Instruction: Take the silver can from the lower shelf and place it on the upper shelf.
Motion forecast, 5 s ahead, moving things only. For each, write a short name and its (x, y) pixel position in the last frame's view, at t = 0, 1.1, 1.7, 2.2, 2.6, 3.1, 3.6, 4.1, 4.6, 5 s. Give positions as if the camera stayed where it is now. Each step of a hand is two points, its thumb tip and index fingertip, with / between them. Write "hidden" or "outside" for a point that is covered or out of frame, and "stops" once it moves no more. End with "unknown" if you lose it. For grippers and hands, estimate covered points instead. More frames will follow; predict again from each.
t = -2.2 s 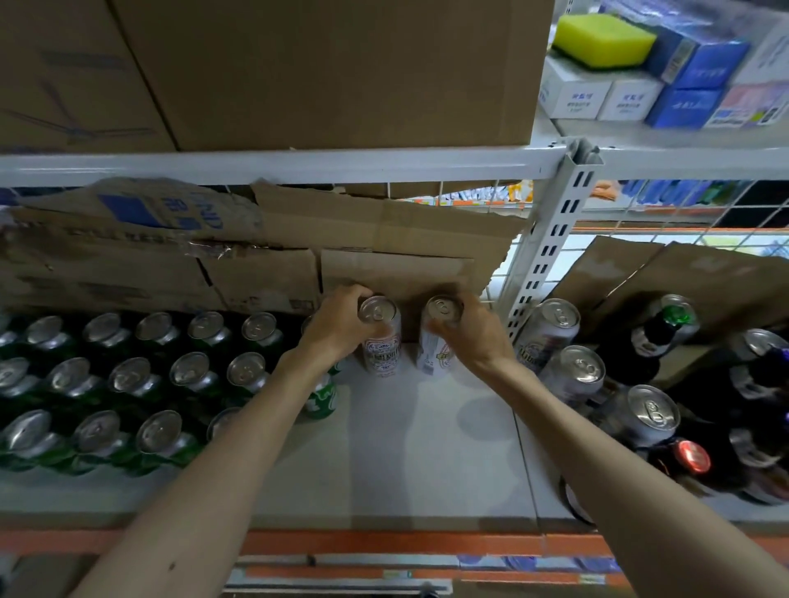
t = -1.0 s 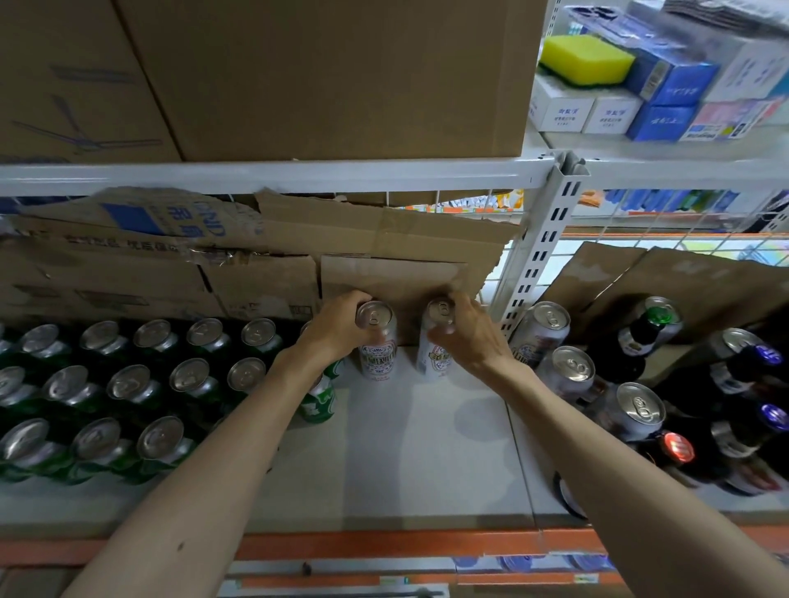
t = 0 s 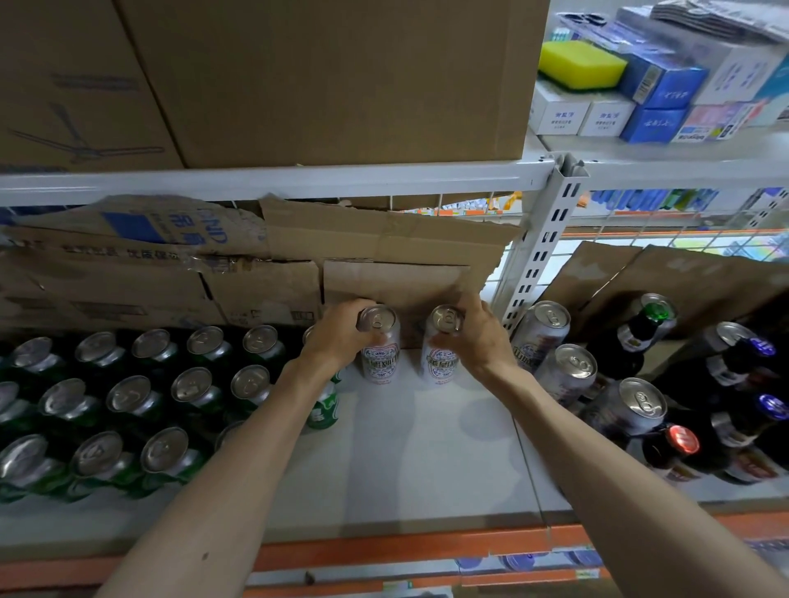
silver beer can: (539, 334) (539, 334) (554, 336) (550, 334) (544, 340) (520, 369) (382, 470) (368, 458) (382, 416) (380, 405)
silver beer can: (565, 374) (565, 374) (563, 382) (558, 378) (557, 387) (558, 401) (487, 454) (468, 430) (455, 397) (445, 397)
left hand: (386, 338)/(379, 307) (392, 331)/(378, 292) (544, 344)/(543, 314) (548, 330)/(542, 312) (547, 347)/(548, 318) (537, 358)/(513, 333) (401, 445)/(384, 403) (386, 438)/(370, 400) (407, 407)/(384, 374) (394, 397)/(382, 364)
right hand: (429, 343)/(457, 311) (471, 366)/(504, 343) (592, 371)/(606, 353) (562, 370)/(588, 355) (563, 376)/(583, 358) (569, 381)/(579, 360) (497, 429)/(512, 417) (476, 402)/(495, 386) (457, 377)/(467, 364) (447, 384)/(456, 366)

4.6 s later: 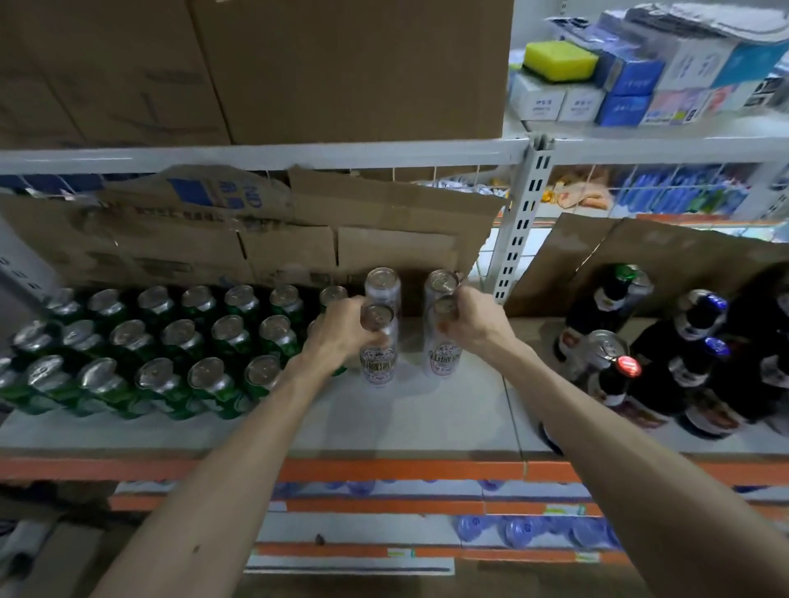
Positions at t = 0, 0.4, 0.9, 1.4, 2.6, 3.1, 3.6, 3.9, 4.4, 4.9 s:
left hand: (400, 339)/(384, 317) (391, 336)/(383, 311) (390, 345)/(380, 308) (386, 343)/(384, 312) (383, 347)/(384, 312) (384, 342)/(383, 316) (391, 340)/(382, 308) (481, 302)/(483, 282) (584, 339)/(587, 323) (621, 330)/(616, 313)
right hand: (444, 320)/(454, 312) (438, 330)/(446, 318) (428, 339)/(445, 311) (435, 331)/(439, 310) (434, 334)/(444, 310) (436, 332)/(444, 309) (433, 325)/(457, 305) (506, 312)/(518, 298) outside outside

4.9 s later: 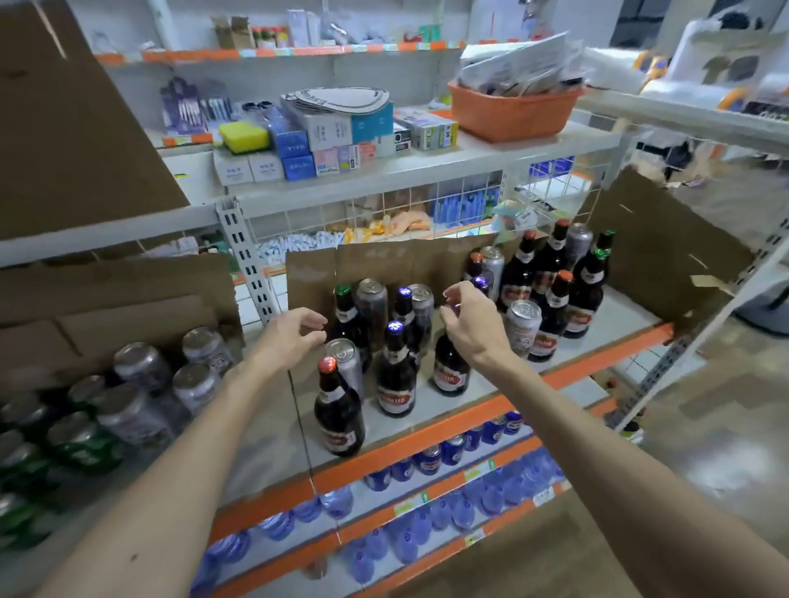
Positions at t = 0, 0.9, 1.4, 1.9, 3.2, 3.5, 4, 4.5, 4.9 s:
silver beer can: (344, 363) (343, 371) (344, 373) (338, 354) (50, 477) (48, 492) (114, 477) (121, 468) (123, 469)
silver beer can: (420, 311) (420, 304) (421, 309) (421, 293) (136, 400) (73, 451) (163, 438) (168, 438) (180, 442)
left hand: (323, 334)/(323, 322) (363, 343)/(349, 329) (353, 363)/(337, 350) (343, 346)/(325, 337) (32, 457)/(24, 437) (32, 481)/(18, 463) (99, 467)/(81, 460) (114, 459)/(84, 448) (121, 462)/(88, 454)
right hand: (445, 304)/(448, 295) (425, 281)/(430, 277) (412, 294)/(416, 287) (416, 275)/(421, 273) (112, 358)/(121, 348) (80, 413)/(95, 403) (167, 406)/(167, 403) (170, 408)/(170, 405) (183, 415)/(191, 408)

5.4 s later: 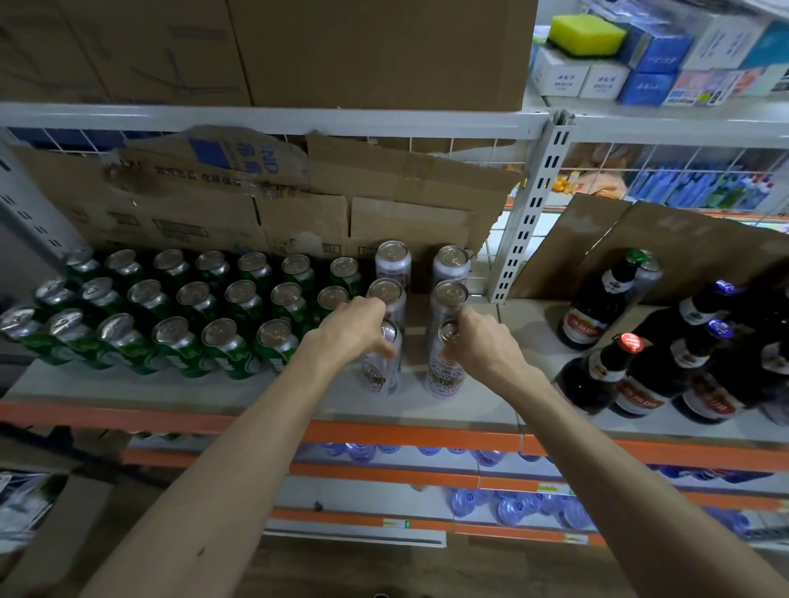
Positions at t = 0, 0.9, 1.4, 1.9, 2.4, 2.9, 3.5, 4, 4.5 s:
left hand: (394, 355)/(376, 336) (392, 356)/(367, 334) (390, 358)/(381, 329) (390, 357)/(385, 326) (390, 357)/(386, 327) (393, 366)/(384, 335) (413, 339)/(399, 297) (720, 312)/(717, 297) outside
right hand: (452, 342)/(462, 326) (457, 356)/(455, 332) (453, 357)/(454, 328) (451, 358)/(456, 329) (459, 356)/(455, 326) (452, 359)/(454, 324) (456, 347)/(474, 307) outside outside

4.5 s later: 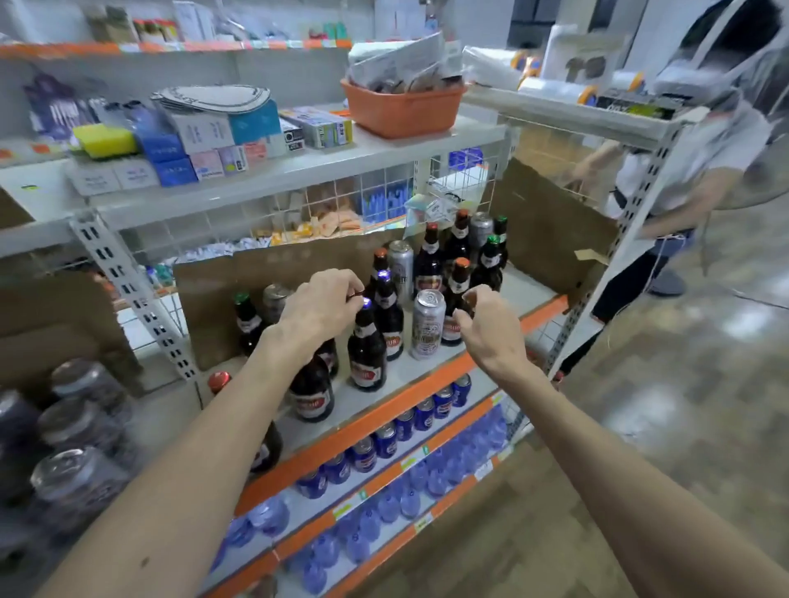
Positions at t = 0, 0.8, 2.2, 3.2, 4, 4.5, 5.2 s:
silver beer can: (276, 302) (284, 317) (244, 189) (102, 327) (137, 357) stops
silver beer can: (428, 323) (423, 327) (332, 180) (178, 305) (205, 339) (201, 351) (197, 352)
left hand: (357, 296)/(362, 291) (284, 300)/(286, 296) (234, 173)/(224, 157) (112, 299)/(90, 286) (146, 340)/(132, 334) (145, 348)/(123, 348) (146, 358)/(130, 348)
right hand: (460, 307)/(468, 300) (409, 293)/(422, 287) (309, 144)/(325, 138) (131, 278)/(156, 262) (181, 313)/(195, 299) (180, 331)/(191, 317) (177, 333)/(189, 322)

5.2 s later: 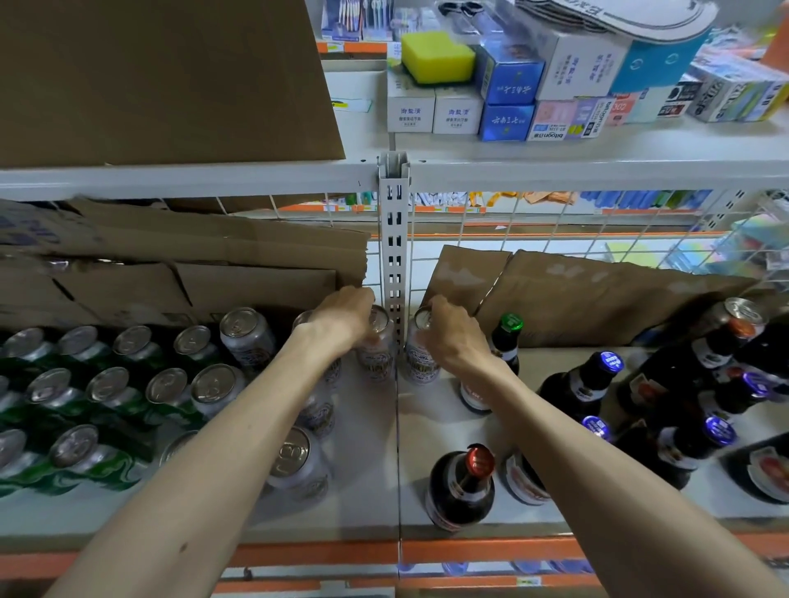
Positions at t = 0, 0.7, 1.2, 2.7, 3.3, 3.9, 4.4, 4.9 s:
silver beer can: (376, 343) (376, 345) (375, 342) (375, 365) hidden hidden hidden hidden
left hand: (380, 340)/(366, 319) (376, 340)/(365, 331) (375, 341)/(363, 331) (400, 304)/(393, 293) outside outside (778, 323)/(753, 288) (754, 342)/(735, 309)
right hand: (419, 328)/(432, 316) (420, 341)/(428, 314) (427, 339)/(425, 313) (458, 300)/(468, 280) outside outside outside outside

